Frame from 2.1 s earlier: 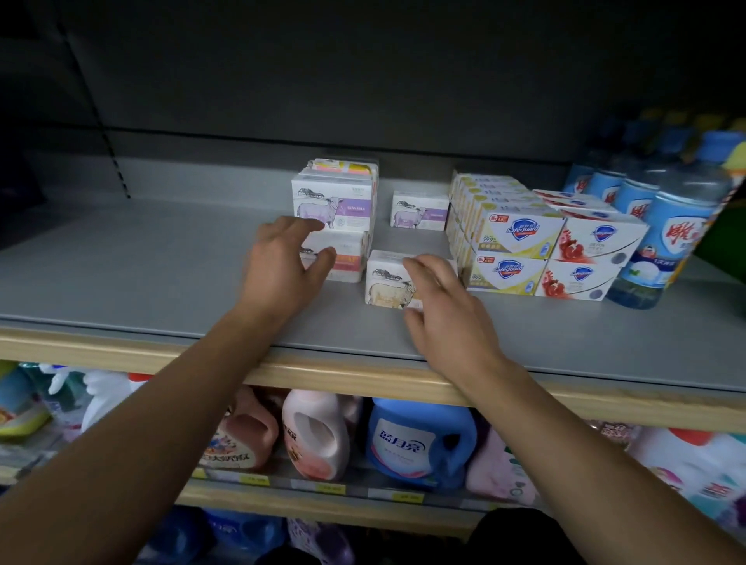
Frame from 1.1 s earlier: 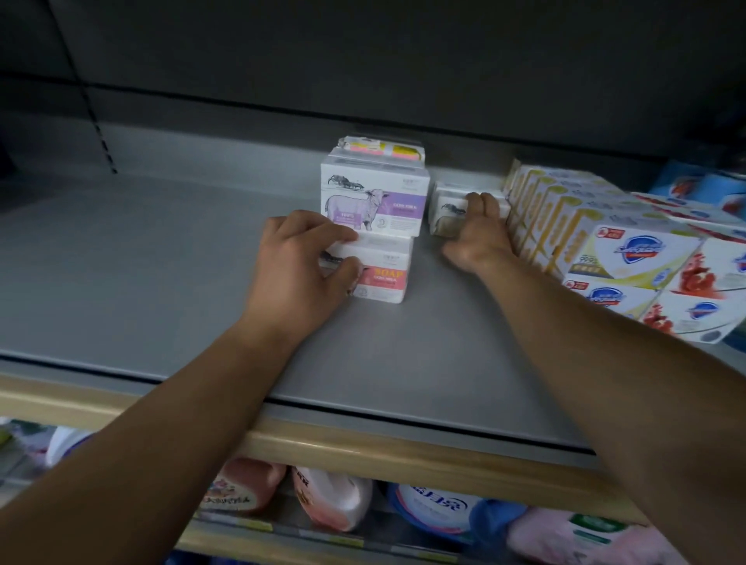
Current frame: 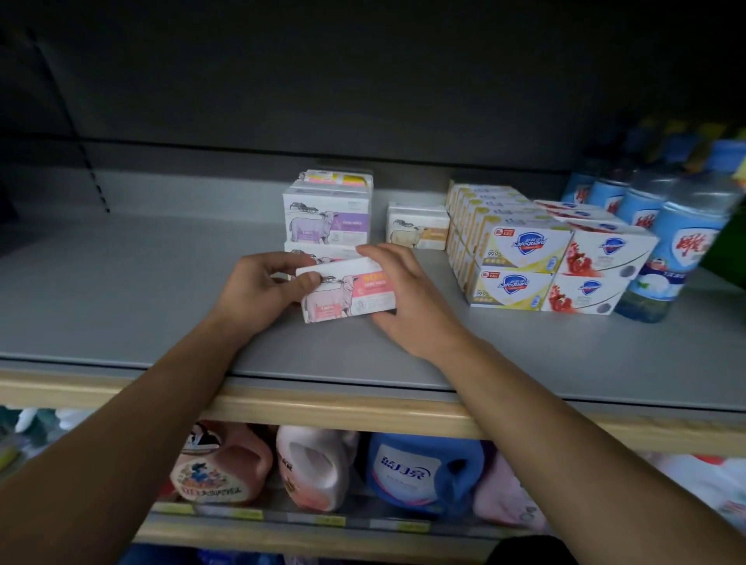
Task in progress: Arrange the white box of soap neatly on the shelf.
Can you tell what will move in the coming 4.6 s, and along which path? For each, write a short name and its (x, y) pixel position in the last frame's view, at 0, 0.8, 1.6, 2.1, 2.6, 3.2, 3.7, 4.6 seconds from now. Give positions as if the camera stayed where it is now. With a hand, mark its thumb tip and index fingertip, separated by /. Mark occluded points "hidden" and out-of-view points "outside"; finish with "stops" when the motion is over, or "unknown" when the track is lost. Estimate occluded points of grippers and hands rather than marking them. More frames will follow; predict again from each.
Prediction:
white soap box with pink label: (346, 290) (369, 276) (362, 273) (388, 288) (403, 274) (419, 234) (411, 228) (421, 237)
white soap box with purple label: (328, 218) (328, 218) (328, 218) (328, 218) (328, 218) (328, 218) (328, 218) (329, 269)
left hand: (314, 276)/(313, 263) (322, 266)/(324, 288) (340, 284)/(336, 253) (328, 280)/(323, 271) (305, 266)/(296, 242) (310, 266)/(296, 237) (306, 264)/(294, 238) (309, 254)/(304, 239)
right hand: (373, 309)/(362, 250) (391, 261)/(382, 284) (382, 295)/(376, 253) (401, 281)/(395, 255) (392, 302)/(393, 247) (396, 266)/(412, 217) (395, 216)/(400, 189) (350, 312)/(350, 238)

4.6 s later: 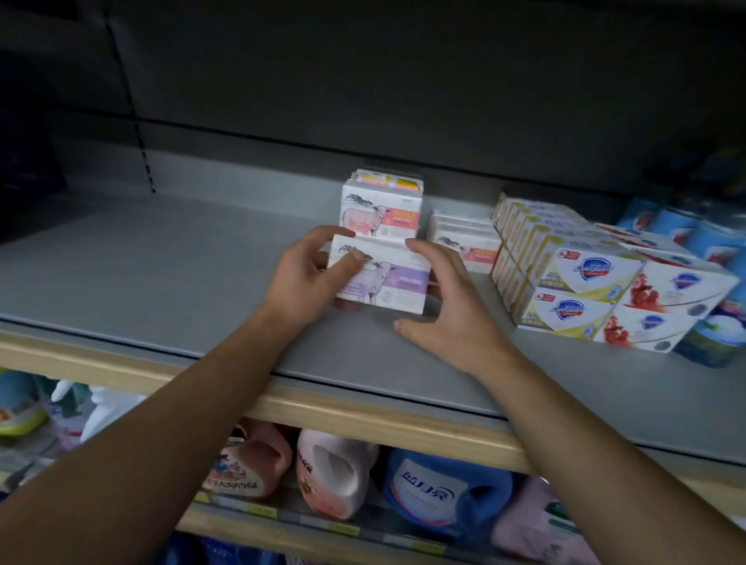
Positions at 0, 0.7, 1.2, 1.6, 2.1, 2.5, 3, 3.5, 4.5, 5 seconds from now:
white soap box with purple label: (379, 274) (396, 274) (393, 280) (399, 302) (421, 309) (478, 294) (472, 258) stops
white soap box with pink label: (372, 260) (372, 260) (372, 260) (372, 260) (372, 260) (372, 260) (372, 260) (372, 260) (386, 275) (382, 262)
left hand: (360, 257)/(356, 240) (352, 242)/(357, 282) (371, 286)/(376, 247) (376, 302)/(376, 271) (423, 315)/(428, 278) (479, 285)/(488, 254) (476, 258)/(479, 235) (482, 254)/(479, 227) (362, 272)/(358, 256) (331, 224)/(345, 263)
right hand: (395, 320)/(404, 245) (430, 279)/(418, 281) (420, 306)/(417, 268) (426, 304)/(421, 269) (537, 252)/(544, 221) (565, 268)/(569, 235) (563, 268)/(567, 235) (548, 268)/(562, 238) (413, 277)/(409, 254) (402, 265)/(398, 265)

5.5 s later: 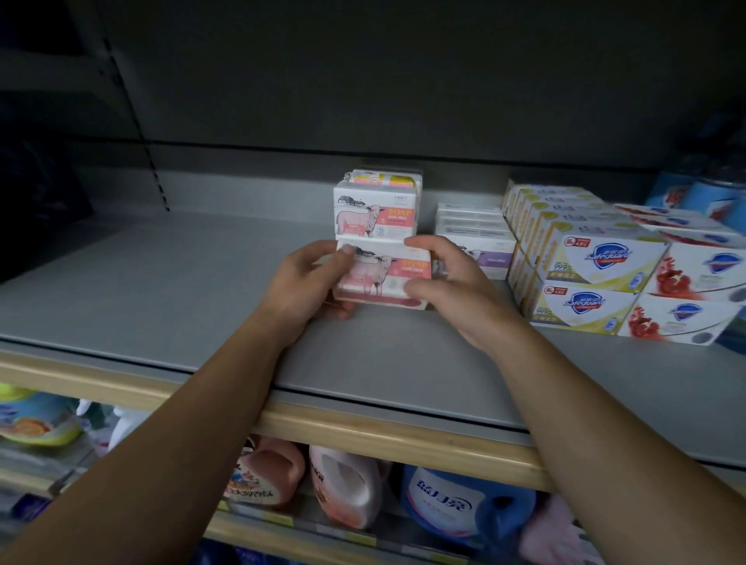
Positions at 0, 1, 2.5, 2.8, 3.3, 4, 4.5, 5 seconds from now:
white soap box with pink label: (382, 274) (385, 289) (495, 266) (501, 263) (479, 267) stops
white soap box with pink label: (375, 213) (375, 213) (375, 213) (375, 213) (372, 211) (371, 217) (365, 269) (383, 283)
left hand: (353, 245)/(360, 260) (360, 286)/(360, 254) (489, 266)/(493, 238) (486, 262)/(487, 227) (337, 265)/(334, 259) (334, 251)/(317, 232) (343, 258)/(343, 262) (345, 247)/(343, 305)
right hand: (405, 286)/(402, 246) (404, 292)/(402, 259) (568, 238)/(575, 216) (551, 236)/(567, 210) (395, 227)/(405, 183) (395, 226)/(397, 197) (387, 311)/(387, 241) (417, 253)/(405, 290)

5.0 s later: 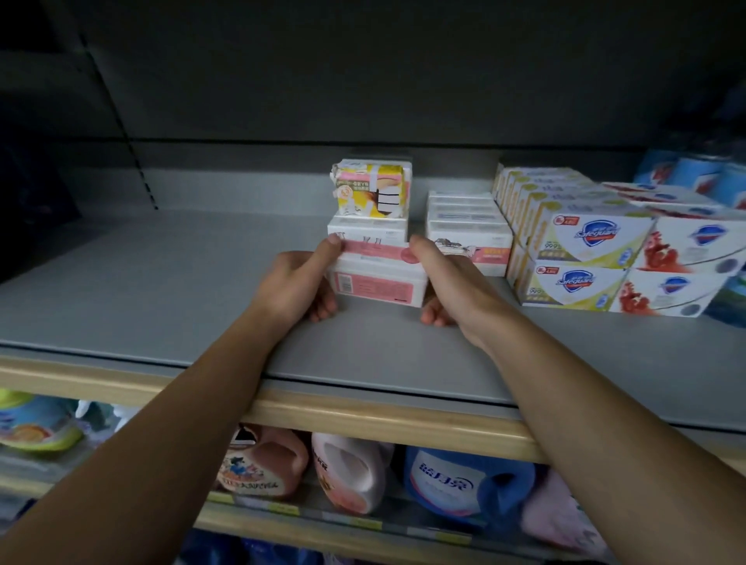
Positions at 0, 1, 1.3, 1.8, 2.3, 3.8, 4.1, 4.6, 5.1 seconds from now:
white soap box with pink label: (377, 270) (373, 266) (368, 257) (376, 282) (406, 277) (484, 263) stops
white soap box with purple label: (367, 227) (367, 227) (367, 227) (367, 227) (367, 227) (362, 244) (355, 254) (357, 262) (372, 256)
left hand: (337, 235)/(338, 294) (349, 265)/(348, 247) (345, 263)/(343, 248) (360, 275)/(350, 250) (406, 279)/(415, 244) (325, 244)/(313, 230) (345, 267)/(326, 221) (317, 219)/(342, 250) (316, 216)/(349, 262)
right hand: (409, 239)/(399, 277) (393, 286)/(394, 248) (398, 283)/(392, 238) (402, 272)/(404, 257) (546, 217)/(563, 187) (386, 254)/(380, 218) (382, 260)/(369, 233) (377, 274)/(377, 235) (398, 257)/(390, 263)

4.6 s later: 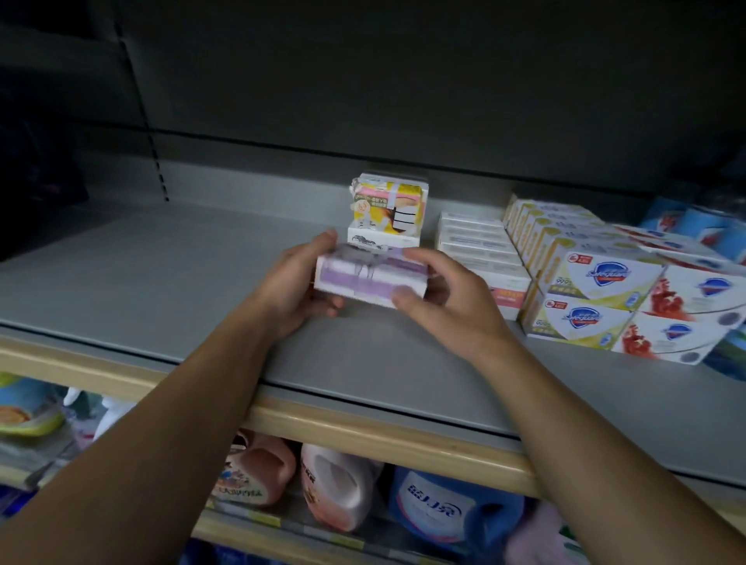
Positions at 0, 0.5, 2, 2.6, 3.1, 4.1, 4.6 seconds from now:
white soap box with purple label: (372, 277) (387, 273) (385, 300) (472, 307) (495, 305) stops
crumpled yellow soap pack: (387, 206) (387, 206) (387, 206) (387, 206) (387, 206) (385, 204) (369, 255)
left hand: (336, 232)/(357, 264) (336, 228)/(363, 276) (374, 295)/(372, 269) (474, 300)/(483, 263) (486, 301)/(497, 269) (344, 261)/(339, 251) (362, 257)/(352, 241)
right hand: (392, 292)/(394, 254) (413, 278)/(403, 282) (406, 292)/(415, 276) (573, 266)/(574, 237) (570, 270)/(575, 234) (401, 219)/(413, 182) (389, 254)/(388, 219)

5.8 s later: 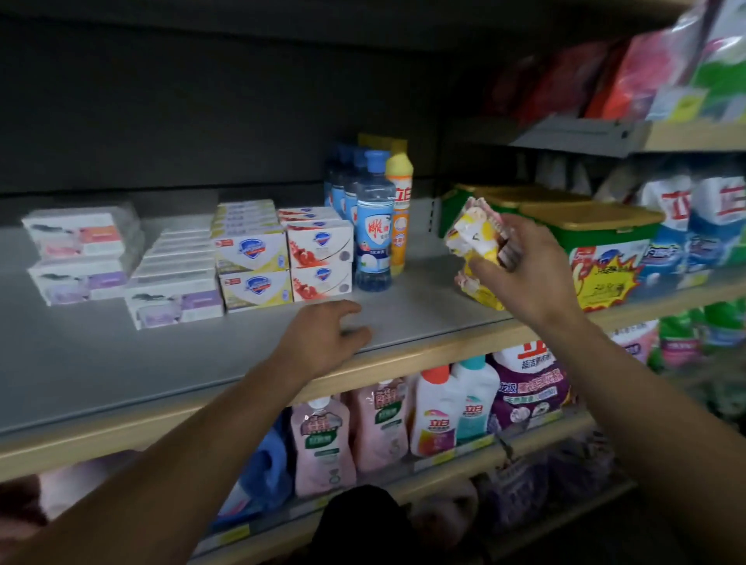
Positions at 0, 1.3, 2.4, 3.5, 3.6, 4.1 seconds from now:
white soap box with purple label: (79, 281) (79, 281) (79, 281) (18, 313) (28, 317) (28, 306)
left hand: (369, 331)/(359, 309) (378, 337)/(370, 310) (21, 324)/(12, 313) outside outside outside
right hand: (473, 260)/(500, 219) (488, 247)/(507, 221) (97, 284)/(107, 247) (13, 305)/outside (23, 304)/outside (8, 285)/(41, 303)

